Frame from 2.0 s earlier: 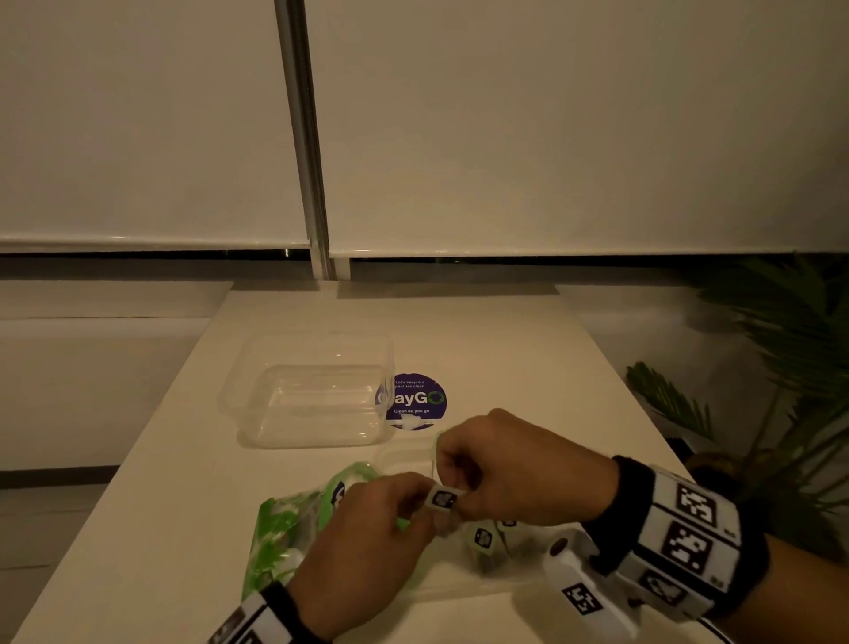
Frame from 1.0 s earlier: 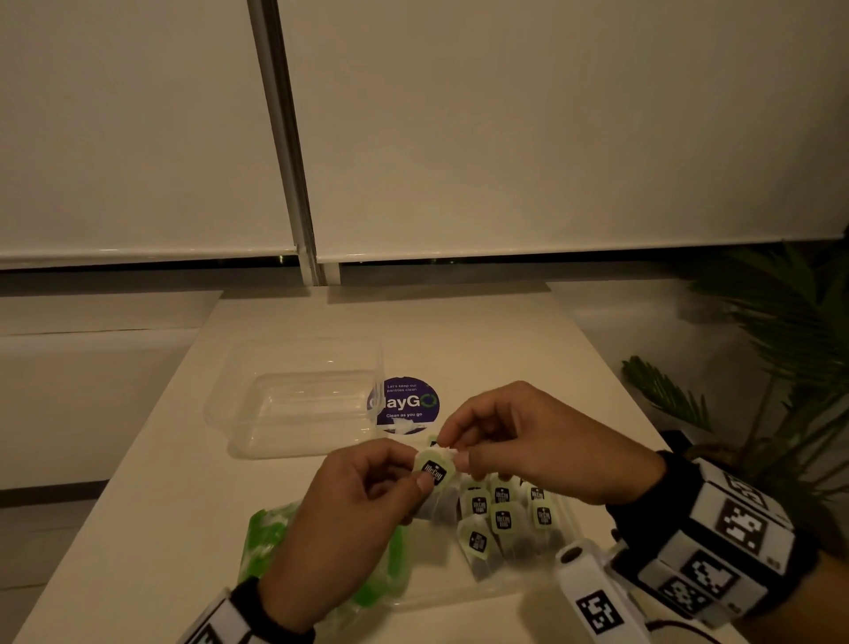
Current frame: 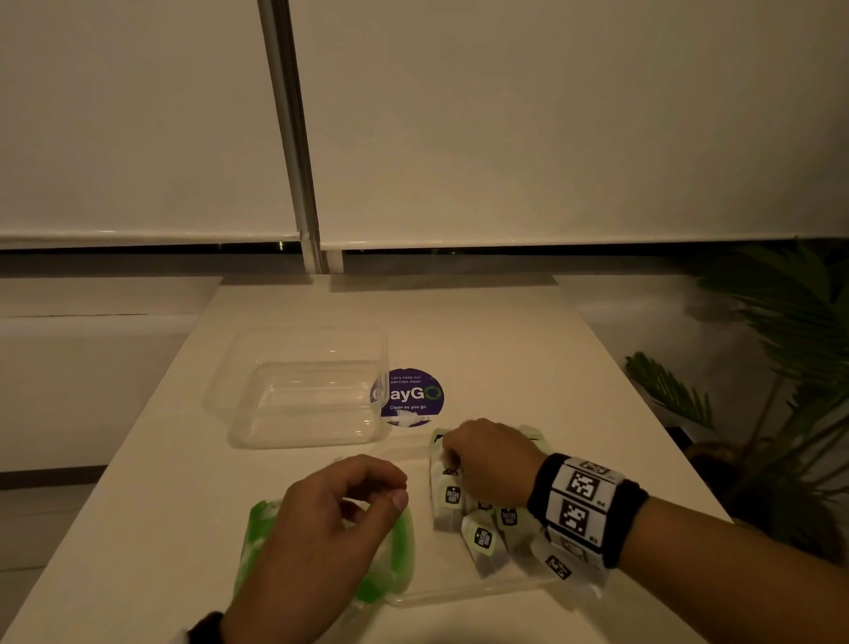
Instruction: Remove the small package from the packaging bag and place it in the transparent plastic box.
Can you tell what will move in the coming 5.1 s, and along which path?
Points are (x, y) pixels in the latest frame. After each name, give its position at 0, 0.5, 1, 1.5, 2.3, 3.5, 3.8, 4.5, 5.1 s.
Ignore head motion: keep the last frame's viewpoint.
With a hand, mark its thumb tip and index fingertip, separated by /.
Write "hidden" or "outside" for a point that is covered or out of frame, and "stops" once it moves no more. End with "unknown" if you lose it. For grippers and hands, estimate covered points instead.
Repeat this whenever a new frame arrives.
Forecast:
green and clear plastic packaging bag: (374, 568) (374, 568) (374, 568) (317, 585) (308, 582) (360, 572) stops
tea bag with green tag: hidden hidden hidden hidden hidden (384, 501) (393, 454) (462, 480) (469, 494)
left hand: (400, 500)/(414, 490) (407, 517)/(420, 507) (315, 490)/(323, 481) (320, 516)/(310, 539) (311, 525)/(305, 540) (384, 485)/(391, 500) (380, 445)/(389, 450) (447, 465)/(437, 445) (443, 474)/(463, 448)
right hand: (468, 472)/(456, 469) (487, 559)/(469, 559) (471, 525)/(438, 526) (350, 534)/(363, 535) (326, 526)/(350, 529) (421, 449)/(403, 440) (446, 436)/(428, 415) (469, 458)/(461, 477) (476, 472)/(477, 495)

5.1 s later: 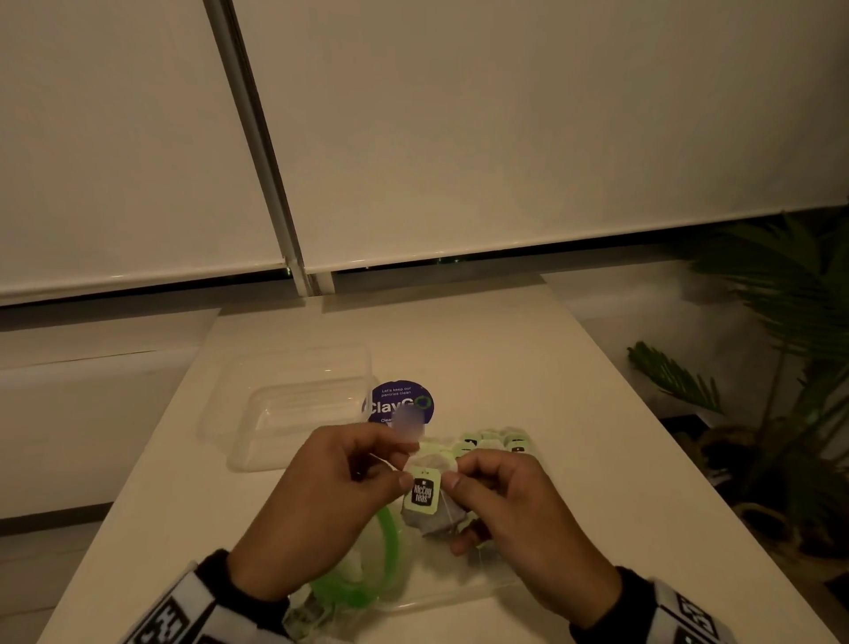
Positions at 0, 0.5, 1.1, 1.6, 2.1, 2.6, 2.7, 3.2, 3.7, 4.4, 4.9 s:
tea bag with green tag: (432, 498) (424, 497) (436, 497) (532, 419) (505, 470) (492, 476) (490, 476) (477, 487) (456, 500) (438, 532) hidden
tea bag with green tag: hidden hidden (418, 495) (422, 518) (442, 512) (466, 474) (463, 471) (464, 487) hidden hidden hidden
left hand: (407, 481)/(422, 455) (409, 480)/(414, 462) (415, 470)/(424, 478) (416, 489)/(418, 502) (441, 480)/(445, 485) (458, 459)/(464, 460) (452, 458)/(460, 462) (466, 473)/(473, 479) (435, 475)/(439, 470) (396, 499)/(402, 495) (385, 517)/(395, 504)
right hand: (442, 476)/(442, 499) (436, 479)/(435, 497) (440, 459)/(436, 477) (549, 406)/(540, 423) (519, 456)/(509, 477) (505, 461)/(485, 472) (504, 461)/(485, 474) (487, 469)/(471, 484) (449, 473)/(444, 475) (430, 502)/(429, 500) (423, 561)/(417, 543)

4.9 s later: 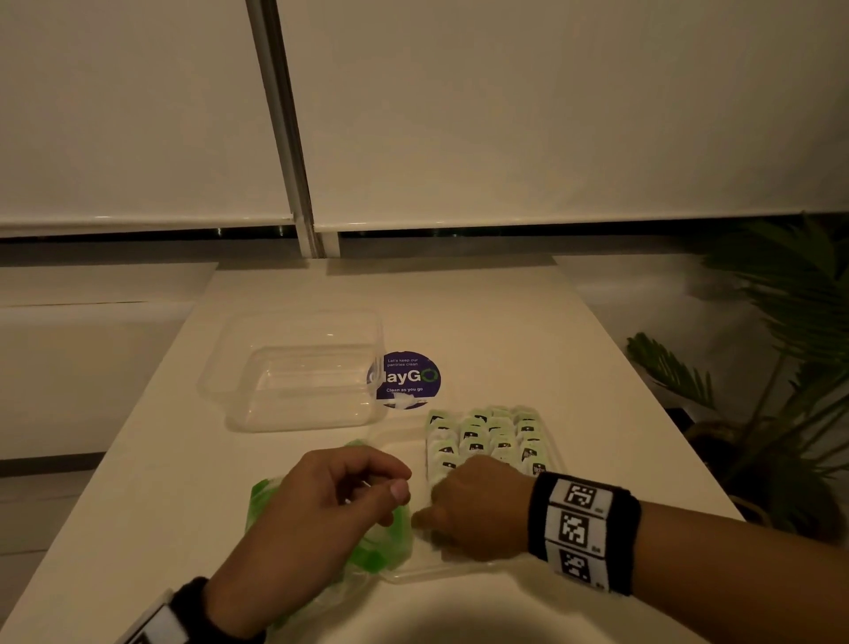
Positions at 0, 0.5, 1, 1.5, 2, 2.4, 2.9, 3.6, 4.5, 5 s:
green and clear plastic packaging bag: (348, 560) (348, 560) (323, 557) (301, 556) (297, 545) (303, 548) (276, 556) (275, 558) (253, 547) (261, 525)
tea bag with green tag: hidden hidden hidden hidden hidden hidden hidden hidden (308, 491) (324, 471)
left hand: (406, 487)/(420, 475) (378, 475)/(395, 463) (332, 470)/(327, 462) (300, 462)/(302, 452) (230, 484)/(231, 478) (235, 552)/(255, 536) (215, 548)/(228, 529) (226, 548)/(232, 528) (170, 551)/(169, 535) (269, 437)/(278, 414)
right hand: (431, 532)/(423, 513) (444, 524)/(437, 515) (353, 511)/(361, 485) (310, 506)/(328, 519) (333, 508)/(334, 507) (311, 512)/(319, 503) (298, 510)/(294, 527) (298, 500)/(292, 517) (310, 471)/(309, 486) (320, 436)/(330, 466)

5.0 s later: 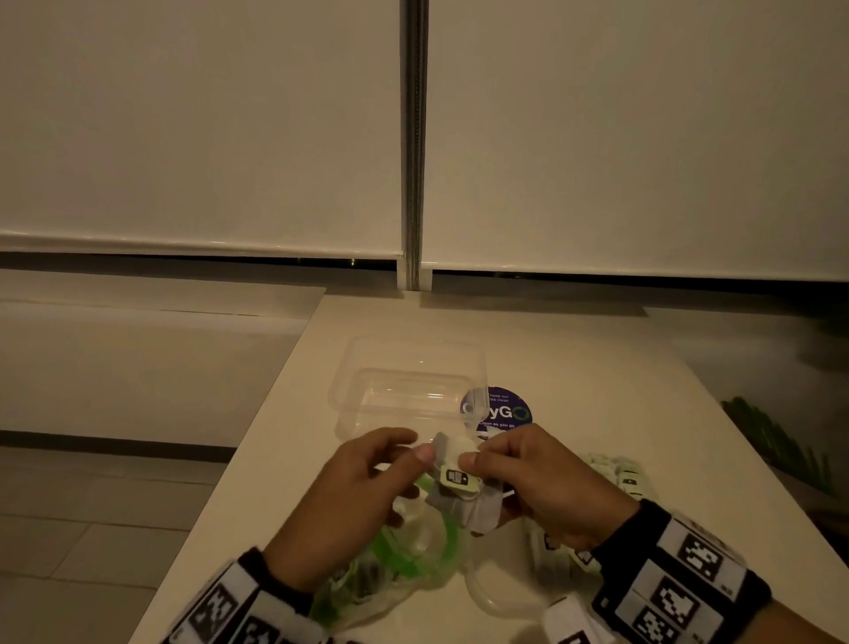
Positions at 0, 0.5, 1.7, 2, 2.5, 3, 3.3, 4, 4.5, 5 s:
tea bag with green tag: hidden hidden (551, 490) (523, 482) (518, 470) (522, 472) (560, 467) hidden hidden hidden
tea bag with green tag: (464, 489) (486, 465) (579, 462) (642, 444) (664, 434) (640, 449) (618, 470) (587, 466) (592, 466) (585, 465)
tea bag with green tag: hidden hidden (606, 471) (670, 454) (691, 449) (668, 460) (644, 480) (607, 485) (619, 474) (608, 475)
left hand: (431, 449)/(426, 430) (459, 434)/(465, 452) (546, 463)/(547, 466) (513, 467)/(505, 461) (507, 460)/(509, 455) (515, 453)/(510, 445) (565, 420)/(578, 428) (567, 443)/(570, 424) (575, 458)/(575, 432) (573, 457)/(569, 445)
right hand: (458, 456)/(460, 486) (488, 442)/(464, 448) (570, 451)/(560, 445) (637, 425)/(629, 425) (667, 420)/(644, 412) (638, 435)/(631, 432) (615, 452)/(599, 447) (590, 447)/(571, 445) (599, 439)/(580, 426) (600, 442)/(580, 434)

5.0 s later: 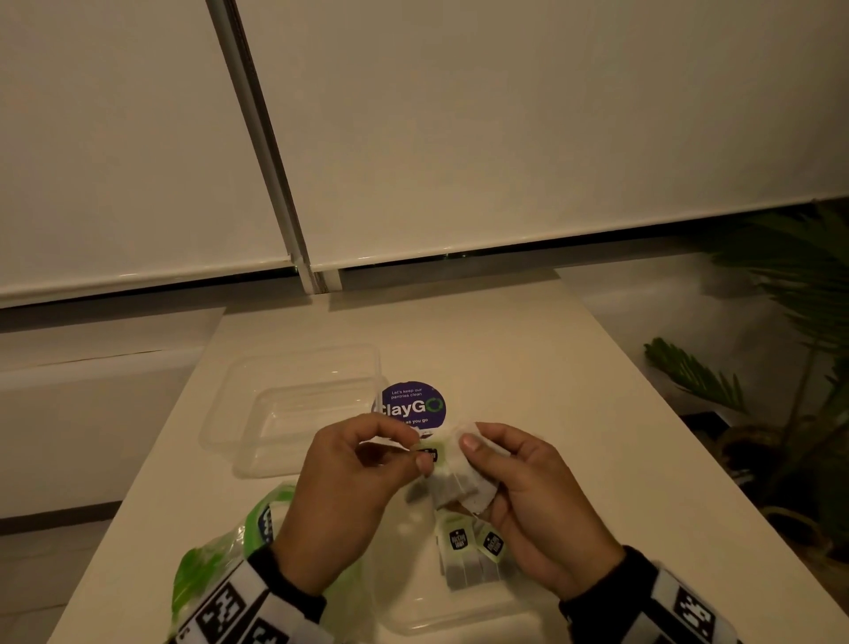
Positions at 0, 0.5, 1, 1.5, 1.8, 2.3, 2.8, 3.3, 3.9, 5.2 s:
tea bag with green tag: (442, 470) (439, 460) (413, 484) (420, 473) (418, 470) (418, 470) hidden hidden hidden hidden
tea bag with green tag: hidden hidden hidden hidden hidden hidden hidden (452, 471) (425, 456) (419, 489)
tea bag with green tag: (475, 471) (502, 450) (540, 434) (526, 438) (516, 442) (511, 446) (501, 445) (471, 451) (458, 462) (530, 423)
left hand: (432, 462)/(424, 451) (420, 453)/(430, 437) (413, 472)/(420, 461) (417, 467)/(419, 459) (397, 461)/(402, 458) (400, 464)/(407, 469) (424, 445)/(429, 446) (490, 490)/(466, 471) (411, 446)/(421, 456) (417, 471)/(430, 466)
right hand: (463, 438)/(446, 432) (494, 423)/(481, 418) (537, 405)/(519, 398) (527, 412)/(506, 403) (514, 415)/(498, 407) (508, 419)/(489, 409) (499, 420)/(483, 411) (484, 403)/(440, 423) (458, 424)/(434, 433) (522, 401)/(507, 396)

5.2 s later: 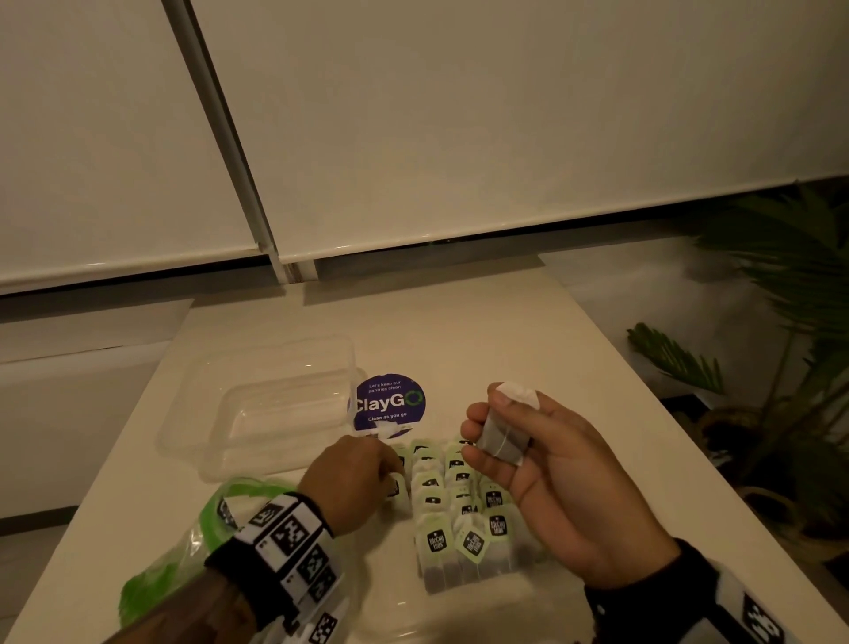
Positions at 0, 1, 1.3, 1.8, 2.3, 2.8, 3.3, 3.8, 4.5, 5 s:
tea bag with green tag: (395, 490) hidden hidden hidden hidden (377, 505) (377, 505) (377, 505) (377, 505) hidden
tea bag with green tag: (508, 424) (463, 429) (435, 438) (427, 428) (424, 467) (421, 519) (412, 505) (401, 499) (345, 467) (386, 514)
left hand: (394, 471)/(408, 464) (453, 466)/(462, 445) (423, 470)/(412, 418) (424, 550)/(440, 551) (410, 554)/(410, 533) (383, 461)/(391, 421) (349, 473)/(368, 411) (407, 496)/(401, 470) (367, 482)/(361, 434) (316, 508)/(307, 483)
right hand: (499, 400)/(484, 394) (463, 403)/(427, 401) (431, 419)/(398, 411) (409, 415)/(395, 411) (398, 452)/(388, 448) (388, 506)/(406, 461) (394, 477)/(387, 463) (376, 489)/(390, 460) (356, 458)/(342, 447) (386, 498)/(379, 491)

